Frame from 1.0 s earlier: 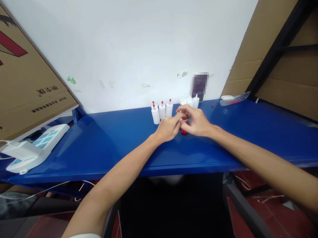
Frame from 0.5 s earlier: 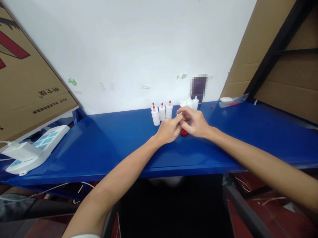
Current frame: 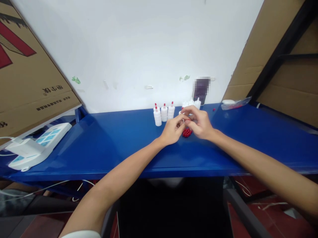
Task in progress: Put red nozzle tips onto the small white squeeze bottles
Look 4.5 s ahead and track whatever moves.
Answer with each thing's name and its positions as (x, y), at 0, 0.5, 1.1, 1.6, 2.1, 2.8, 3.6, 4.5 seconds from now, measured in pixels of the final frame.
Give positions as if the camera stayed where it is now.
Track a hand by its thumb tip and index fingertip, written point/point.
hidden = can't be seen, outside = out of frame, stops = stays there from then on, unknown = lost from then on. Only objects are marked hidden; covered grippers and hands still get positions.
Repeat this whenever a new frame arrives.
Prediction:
small white squeeze bottle: (182, 117) (182, 115) (182, 115) (181, 118) (182, 116) (183, 114) (173, 115) (164, 115)
red nozzle tip: hidden (183, 109) (183, 108) (182, 110) (183, 108) (183, 105) (174, 106) (163, 108)
left hand: (189, 122)/(189, 123) (193, 123)/(193, 121) (191, 124)/(192, 121) (181, 111)/(176, 114) (183, 112)/(181, 113) (188, 124)/(185, 134) (191, 132)/(191, 133) (184, 123)/(177, 133)
right hand: (188, 123)/(182, 115) (188, 122)/(183, 114) (188, 121)/(189, 118) (181, 115)/(181, 113) (180, 122)/(181, 118) (182, 112)/(183, 108) (184, 113)/(180, 112) (190, 112)/(189, 115)

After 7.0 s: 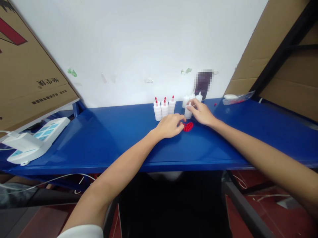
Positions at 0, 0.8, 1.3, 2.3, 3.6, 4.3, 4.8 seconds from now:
left hand: (182, 124)/(185, 123) (184, 121)/(179, 129) (183, 128)/(187, 124) (182, 127)/(185, 127) (179, 127)/(183, 128) (180, 123)/(181, 123) (173, 115)/(170, 124)
right hand: (187, 107)/(187, 106) (184, 114)/(181, 109) (185, 114)/(182, 105) (184, 115)/(181, 108) (184, 115)/(181, 109) stops

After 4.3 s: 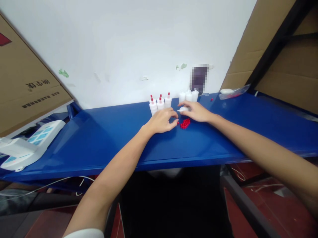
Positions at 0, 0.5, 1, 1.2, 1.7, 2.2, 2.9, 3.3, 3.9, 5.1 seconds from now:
left hand: (177, 120)/(178, 120) (169, 112)/(166, 121) (174, 130)/(164, 127) (173, 130)/(165, 127) (171, 124)/(166, 128) (174, 125)/(168, 129) (181, 126)/(170, 125) (180, 125)/(171, 125) (179, 123)/(173, 125) (180, 121)/(171, 126)

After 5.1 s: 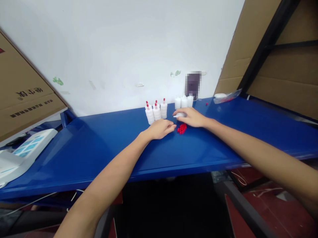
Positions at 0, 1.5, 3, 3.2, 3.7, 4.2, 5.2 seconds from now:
small white squeeze bottle: (180, 116) (178, 116) (183, 106) (182, 106) (182, 108) (180, 110) (180, 116)
red nozzle tip: hidden (168, 118) (178, 101) (178, 102) (178, 102) (177, 106) (174, 114)
left hand: (177, 127)/(167, 132) (172, 108)/(166, 120) (177, 114)/(168, 125) (179, 117)/(169, 127) (182, 122)/(170, 131) (182, 124)/(170, 131) (181, 123)/(172, 132)
right hand: (178, 117)/(172, 116) (172, 119)/(164, 107) (178, 105)/(174, 104) (177, 106)/(175, 105) (177, 110)/(174, 103) (178, 112)/(180, 116) (178, 115)/(177, 116)

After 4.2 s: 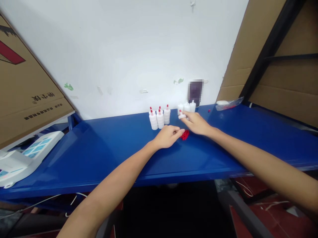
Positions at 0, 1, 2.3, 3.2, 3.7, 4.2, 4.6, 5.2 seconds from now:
red nozzle tip: (180, 112) (177, 120) (184, 117) hidden hidden hidden hidden hidden
left hand: (185, 130)/(173, 137) (184, 129)/(175, 138) (180, 127)/(174, 136) (182, 128)/(178, 130) (182, 132)/(180, 132) (184, 129)/(176, 136) (186, 131)/(179, 136) (182, 126)/(178, 132)
right hand: (181, 118)/(183, 122) (181, 121)/(180, 121) (187, 118)/(188, 123) (178, 127)/(183, 131) (177, 130)/(185, 135) (183, 121)/(187, 125) (184, 116)/(186, 121) (184, 110)/(179, 115)

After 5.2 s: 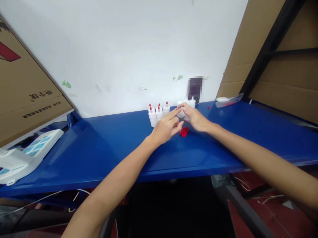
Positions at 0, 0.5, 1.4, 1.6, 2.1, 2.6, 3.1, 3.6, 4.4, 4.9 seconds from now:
small white squeeze bottle: (181, 114) (173, 121) stops
small white squeeze bottle: (186, 105) (186, 105) (186, 108) (186, 107) (188, 115) (183, 119) (183, 122) (181, 121) (181, 119) (183, 122)
left hand: (181, 123)/(177, 129) (179, 123)/(173, 129) (178, 132)/(171, 134) (178, 132)/(171, 134) (177, 134)/(170, 136) (178, 133)/(172, 136) (180, 124)/(176, 128) (176, 118)/(172, 123) (175, 119)/(175, 122) (178, 125)/(178, 126)
right hand: (183, 107)/(178, 112) (180, 112)/(183, 118) (183, 112)/(185, 115) (182, 114)/(185, 118) (183, 116)/(185, 119) (177, 120)/(175, 120) (183, 121)/(184, 126) (178, 121)/(174, 123) (179, 122)/(172, 117) (177, 122)/(176, 125)

